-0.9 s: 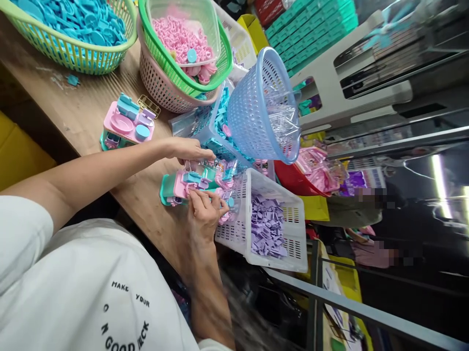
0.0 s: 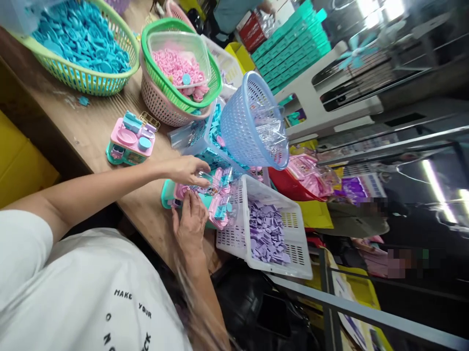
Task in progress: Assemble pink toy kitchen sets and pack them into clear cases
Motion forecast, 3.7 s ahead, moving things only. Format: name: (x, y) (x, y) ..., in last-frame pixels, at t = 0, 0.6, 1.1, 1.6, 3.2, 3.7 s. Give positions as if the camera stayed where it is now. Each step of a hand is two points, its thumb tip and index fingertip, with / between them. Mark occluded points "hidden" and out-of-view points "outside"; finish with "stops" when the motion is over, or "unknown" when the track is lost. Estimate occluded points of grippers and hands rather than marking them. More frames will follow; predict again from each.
pink and teal toy kitchen set: (131, 140) (131, 140) (131, 140) hidden (168, 187) (168, 189)
clear plastic cover: hidden hidden (280, 120) (309, 106) (204, 205) (170, 184)
covered pink toy kitchen set: (182, 193) (182, 191) (198, 175) stops
left hand: (206, 183)/(207, 174) (177, 203)/(206, 184) (188, 173)/(211, 155) unknown
right hand: (177, 208)/(184, 192) (189, 213)/(206, 195) (273, 135)/(274, 123) (327, 108)/(307, 111) (182, 222)/(213, 182) (160, 206)/(167, 166)

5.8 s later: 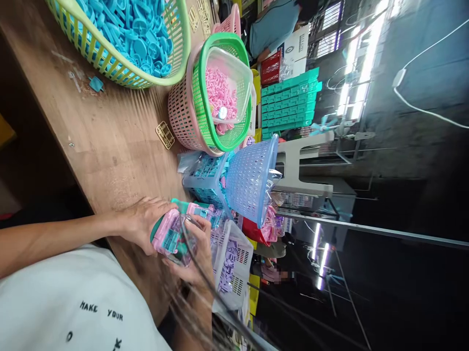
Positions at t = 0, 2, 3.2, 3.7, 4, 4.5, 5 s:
pink and teal toy kitchen set: (169, 234) outside outside outside outside outside outside
clear plastic cover: (178, 238) outside outside outside outside outside outside
covered pink toy kitchen set: (203, 246) (203, 246) (203, 246) (217, 259) (182, 329) outside outside
left hand: (156, 253)/(178, 214) outside (206, 299)/(217, 282) (225, 294)/(225, 258) unknown

